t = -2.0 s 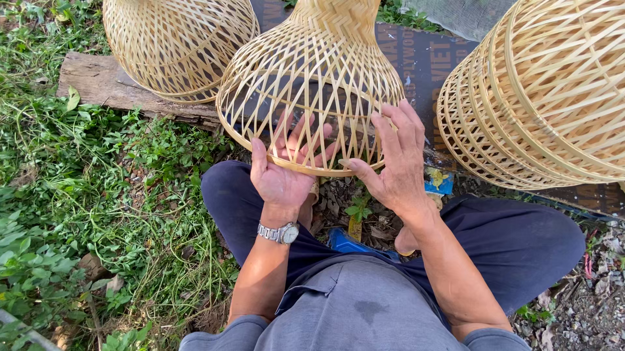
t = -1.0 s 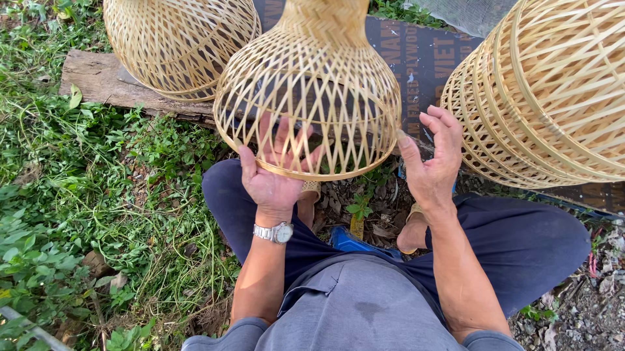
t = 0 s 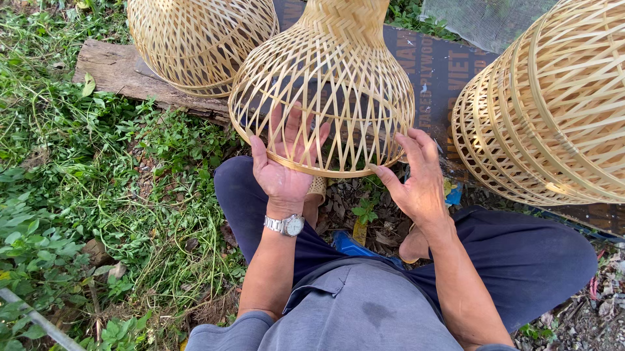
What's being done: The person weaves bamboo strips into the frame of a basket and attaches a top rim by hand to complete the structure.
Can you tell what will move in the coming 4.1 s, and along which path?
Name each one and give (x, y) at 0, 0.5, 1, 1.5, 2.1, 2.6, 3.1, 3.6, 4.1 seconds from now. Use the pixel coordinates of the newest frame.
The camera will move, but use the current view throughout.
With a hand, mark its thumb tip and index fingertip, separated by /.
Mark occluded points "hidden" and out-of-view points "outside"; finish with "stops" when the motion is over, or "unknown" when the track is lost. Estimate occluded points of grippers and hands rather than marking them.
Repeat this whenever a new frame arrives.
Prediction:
woven bamboo bell-shaped basket: (323, 86) (335, 81) (343, 91) (352, 69) (333, 40) (396, 31) (384, 33) (428, 7) (439, 26)
left hand: (250, 135)/(279, 103) (265, 128)/(304, 96) (274, 132)/(322, 104) (270, 132)/(284, 126) (257, 122)/(263, 111) (309, 117)/(311, 99) (352, 137)/(354, 117) (296, 114)/(285, 85) (277, 73)/(267, 62)
right hand: (377, 170)/(402, 135) (315, 168)/(318, 103) outside (399, 59)/(403, 47) (414, 64)/(416, 52) (492, 41)/(481, 45) (478, 58)/(468, 44) (460, 70)/(451, 59) (496, 72)/(475, 79)

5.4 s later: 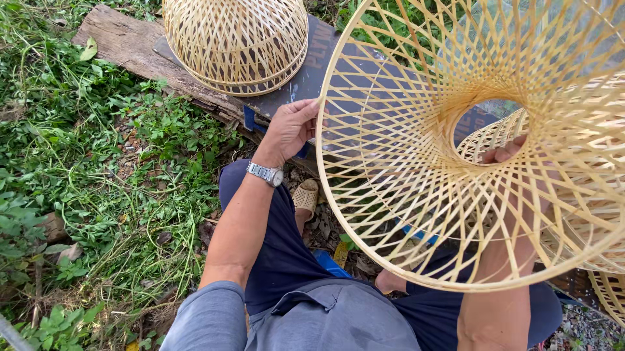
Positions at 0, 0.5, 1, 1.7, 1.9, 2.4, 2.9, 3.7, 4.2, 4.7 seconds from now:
woven bamboo bell-shaped basket: (474, 132) (476, 135) (477, 141) (480, 129) (479, 130) (476, 127) (469, 115) (432, 87) outside outside
left hand: (314, 104)/(325, 103) (318, 108)/(324, 106) (317, 104)/(325, 107) (318, 103)/(330, 101) (320, 107)/(329, 103) (321, 106)/(331, 98) (321, 110)/(330, 107) (318, 117)/(325, 115) (339, 119)/(344, 121) (372, 167)/(367, 153)
right hand: (550, 150)/(524, 149) (543, 154)/(524, 155) (543, 156)/(520, 156) (546, 153)/(525, 152) (545, 155)/(524, 156) (536, 148)/(520, 151) (542, 142)/(522, 138) (513, 117)/(504, 108) outside outside

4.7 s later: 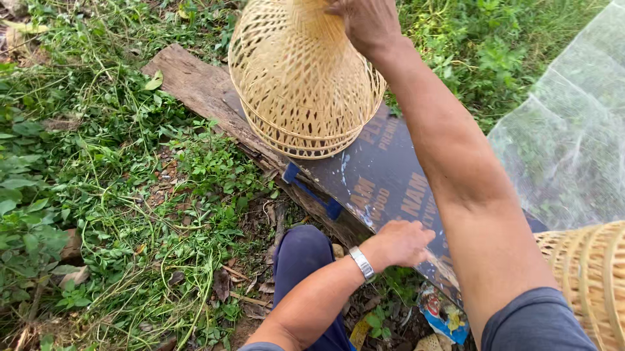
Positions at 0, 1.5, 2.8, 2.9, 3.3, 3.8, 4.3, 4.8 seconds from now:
woven bamboo bell-shaped basket: outside outside outside outside (480, 185) (455, 195) (473, 211) (469, 196)
left hand: (430, 257)/(424, 240) (420, 257)/(416, 239) (420, 210)/(417, 186) (406, 182)/(404, 162) (378, 185)/(375, 176) (381, 202)/(375, 192) (461, 195)/(472, 167) (469, 153)/(466, 162)
right hand: (329, 8)/(335, 9) (602, 301)/outside (504, 282)/(506, 273) (529, 247)/(533, 239) (519, 158)/(529, 154) (485, 189)/(496, 178) (487, 287)/(490, 286) (479, 289)/(480, 286)

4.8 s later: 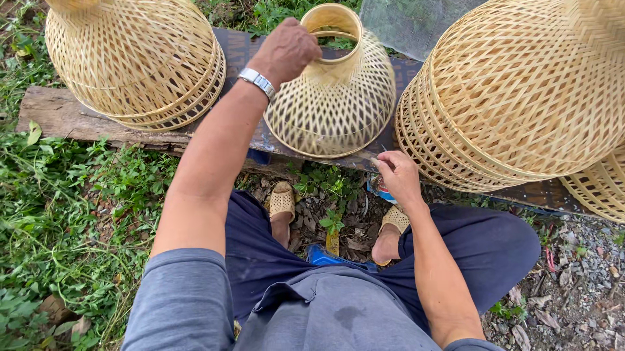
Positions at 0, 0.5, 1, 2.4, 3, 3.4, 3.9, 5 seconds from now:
woven bamboo bell-shaped basket: (330, 90) (325, 96) (321, 96) (318, 100) (312, 96) (319, 101) (325, 103) (321, 98)
left hand: (308, 53)/(313, 62) (340, 71)/(353, 59) (337, 82)/(335, 71) (328, 77)/(331, 77) (324, 73)/(326, 75) (336, 86)/(329, 77) (307, 74)/(313, 54) (343, 82)/(338, 54)
right hand: (376, 161)/(379, 159) (371, 105)/(361, 95) (380, 112)/(368, 104) (354, 125)/(341, 118) (342, 122)/(329, 116) (365, 111)/(357, 106) (369, 129)/(365, 123) (368, 111)/(360, 101)

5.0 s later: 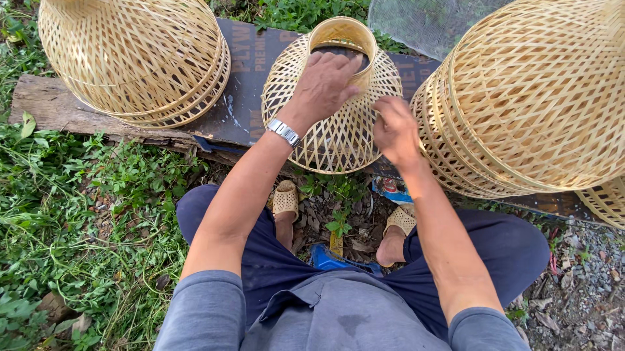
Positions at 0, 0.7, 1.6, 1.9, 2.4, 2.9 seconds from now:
woven bamboo bell-shaped basket: (332, 99) (335, 89) (340, 68) (340, 62) (348, 62) (322, 64)
left hand: (355, 84)/(352, 54) (354, 66)/(353, 53) (255, 41)/(257, 33) (252, 47)/(261, 48) (260, 47)/(266, 48) (238, 52)/(243, 43)
right hand: (379, 114)/(372, 104) (382, 113)/(376, 101) (395, 113)/(388, 108) (390, 126)/(387, 117) (408, 122)/(396, 110) (430, 115)/(417, 108)

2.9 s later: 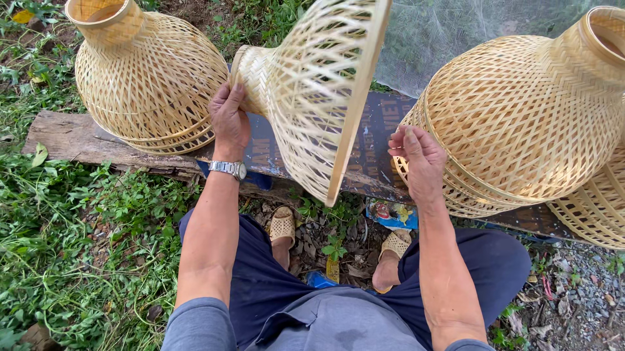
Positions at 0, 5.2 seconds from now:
woven bamboo bell-shaped basket: (312, 93) (301, 124)
right hand: (411, 134)/(399, 128) (331, 213)/(347, 163)

